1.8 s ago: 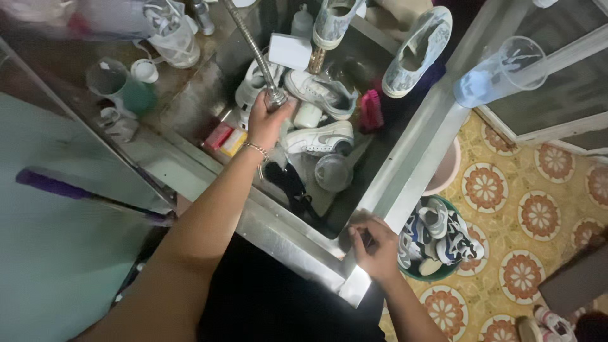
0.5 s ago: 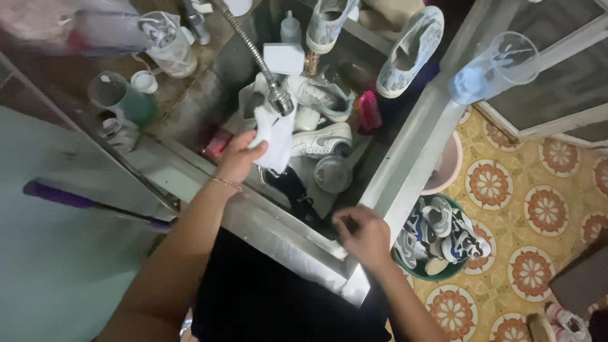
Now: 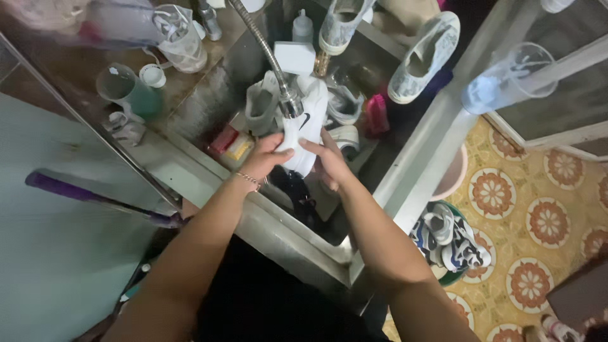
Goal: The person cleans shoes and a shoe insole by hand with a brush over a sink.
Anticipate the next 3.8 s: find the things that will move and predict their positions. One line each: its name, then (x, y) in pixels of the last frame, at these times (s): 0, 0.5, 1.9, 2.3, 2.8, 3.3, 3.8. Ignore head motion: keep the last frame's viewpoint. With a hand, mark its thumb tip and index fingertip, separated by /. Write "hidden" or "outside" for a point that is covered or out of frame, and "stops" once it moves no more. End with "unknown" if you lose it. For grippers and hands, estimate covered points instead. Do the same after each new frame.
white sneaker with black swoosh: (306, 123) (313, 114) (304, 137) (319, 144) (337, 165) (307, 197) (264, 176)
left hand: (298, 154)/(297, 141) (299, 129)/(291, 138) (303, 182)/(308, 168) (308, 187)/(308, 188) (320, 206)/(322, 208) (309, 189)/(314, 195) (267, 177)/(258, 173)
right hand: (290, 131)/(314, 124) (299, 124)/(330, 113) (320, 115)/(299, 124) (338, 142)/(357, 140) (334, 215)/(340, 193) (311, 224)/(308, 214) (314, 170)/(314, 170)

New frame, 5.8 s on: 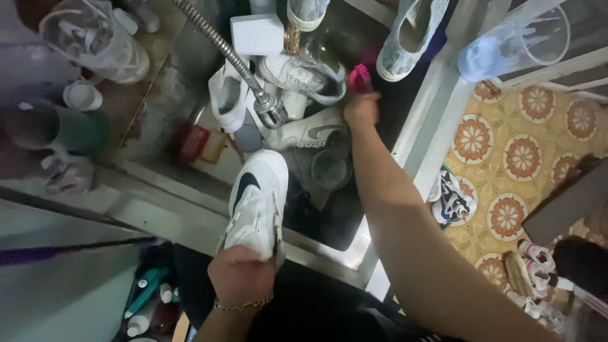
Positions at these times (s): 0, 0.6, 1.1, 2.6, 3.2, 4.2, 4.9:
white sneaker with black swoosh: (257, 209) (283, 221) (310, 224) (332, 206) (333, 202) (319, 233) (329, 241)
green scrub brush: hidden hidden (360, 208) (316, 298) (314, 298) (330, 255) (360, 232)
left hand: (252, 254)/(248, 234) (250, 225)/(280, 218) (280, 214)/(318, 214) (293, 212)/(322, 214) (288, 214)/(321, 212) (248, 237)/(327, 234) (253, 235)/(337, 219)
right hand: (352, 103)/(370, 94) (310, 177)/(313, 173) (369, 221)/(359, 189) (313, 268)/(319, 268) (311, 266)/(317, 262) (317, 246)/(327, 247) (348, 225)/(355, 228)

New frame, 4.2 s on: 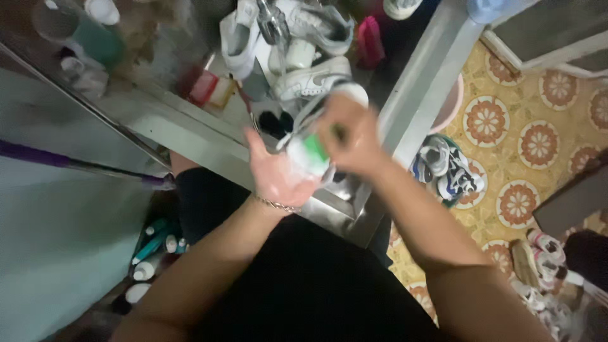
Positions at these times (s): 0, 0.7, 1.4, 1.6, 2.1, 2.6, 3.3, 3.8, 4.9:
white sneaker with black swoosh: (312, 128) (322, 141) (320, 150) (331, 148) (312, 163) (314, 158) (312, 153) (311, 152) (286, 113)
green scrub brush: (320, 144) (351, 128) (341, 134) (380, 105) (347, 150) (365, 116) (320, 178) (357, 144) hidden
left hand: (245, 131)/(319, 124) (250, 130)/(330, 117) (271, 127)/(337, 126) (278, 127)/(346, 126) (368, 191)/(351, 204) (357, 204)/(343, 178) (339, 214)/(339, 192) (346, 207)/(344, 175) (286, 114)/(279, 104)
right hand: (308, 131)/(319, 139) (339, 116)/(347, 127) (349, 101)/(355, 118) (374, 86)/(376, 101) (349, 118)/(356, 132) (362, 101)/(369, 117) (332, 147)/(338, 159) (356, 131)/(359, 145) (316, 120)/(318, 118)

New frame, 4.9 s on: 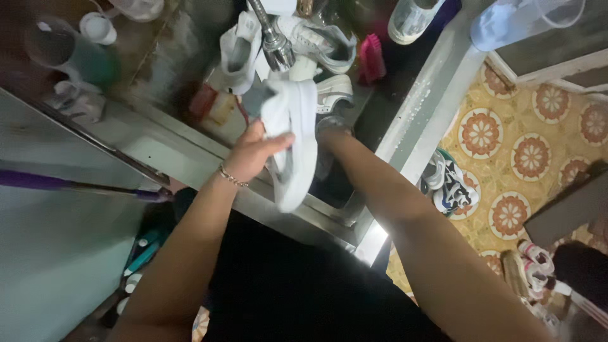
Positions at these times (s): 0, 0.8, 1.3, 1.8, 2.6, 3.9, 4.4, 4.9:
white sneaker with black swoosh: (291, 141) (307, 238) (321, 217) (316, 225) (304, 239) (318, 218) (348, 187) (331, 177)
green scrub brush: hidden (329, 192) (368, 178) (346, 201) (330, 207) (356, 173) (413, 193) (371, 223)
left hand: (290, 142)/(283, 131) (337, 223)/(328, 204) (340, 228)/(336, 201) (343, 234)/(337, 209) (340, 227)/(335, 203) (342, 227)/(335, 195) (363, 214)/(354, 183) (367, 214)/(358, 211)
right hand: (316, 137)/(318, 134) (329, 168)/(337, 178) (360, 161)/(362, 173) (337, 183)/(345, 194) (330, 170)/(337, 182) (359, 151)/(361, 169) (436, 162)/(420, 184) (383, 197)/(379, 207)

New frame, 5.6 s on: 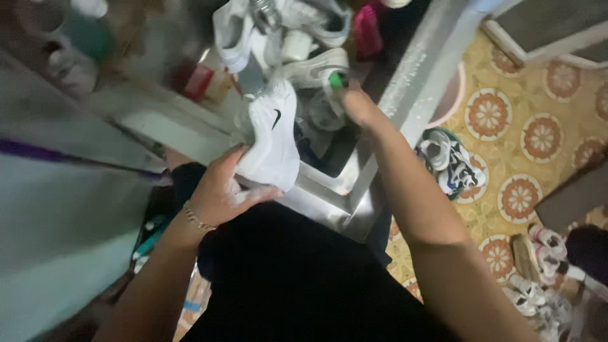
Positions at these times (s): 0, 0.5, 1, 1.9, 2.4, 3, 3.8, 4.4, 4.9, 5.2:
white sneaker with black swoosh: (271, 138) (272, 135) (294, 128) (303, 129) (307, 172) (296, 147) (266, 96) (261, 76) (280, 84) (291, 81)
green scrub brush: (338, 82) (318, 130) (291, 196) (292, 188) (317, 149) (338, 151) (350, 93) (331, 96) (318, 93) (313, 103)
left hand: (280, 191)/(260, 160) (278, 186)/(267, 152) (315, 179)/(303, 178) (320, 199)/(307, 175) (334, 207)/(320, 176) (314, 205)/(315, 169) (248, 107)/(272, 100) (243, 95)/(243, 85) (254, 83)/(266, 78) (272, 81)/(279, 83)
right hand: (355, 71)/(346, 79) (330, 120)/(324, 104) (299, 157)/(306, 165) (287, 148)/(301, 161) (315, 126)/(327, 142) (309, 154)/(318, 149) (340, 104)/(358, 86) (327, 109)/(334, 91) (316, 113)/(310, 102) (309, 123)/(303, 115)

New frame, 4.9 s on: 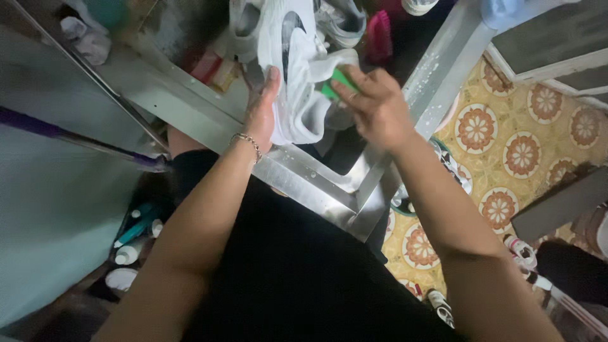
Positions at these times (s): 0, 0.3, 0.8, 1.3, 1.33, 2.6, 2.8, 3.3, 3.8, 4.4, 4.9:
white sneaker with black swoosh: (296, 74) (307, 72) (319, 77) (337, 87) (333, 89) (348, 100) (341, 90) (343, 89) (346, 94) (337, 85) (339, 85)
green scrub brush: (337, 85) (331, 95) (335, 100) hidden hidden hidden hidden hidden hidden (337, 129) (356, 118)
left hand: (274, 69)/(281, 66) (290, 70)/(292, 73) (299, 71)/(303, 80) (328, 81)/(323, 90) (325, 82)/(320, 92) (337, 89)/(333, 89) (327, 84)/(325, 94) (325, 81)/(322, 84) (331, 84)/(333, 93) (316, 74)/(315, 75) (318, 82)/(317, 79)
right hand: (333, 106)/(328, 95) (325, 115)/(320, 107) (331, 117)/(330, 114) (336, 132)/(333, 127) (343, 122)/(340, 116) (336, 146)/(333, 154) (338, 133)/(333, 136) (340, 138)/(335, 136) (347, 133)/(343, 143) (348, 140)/(339, 123) (359, 99)/(354, 106)

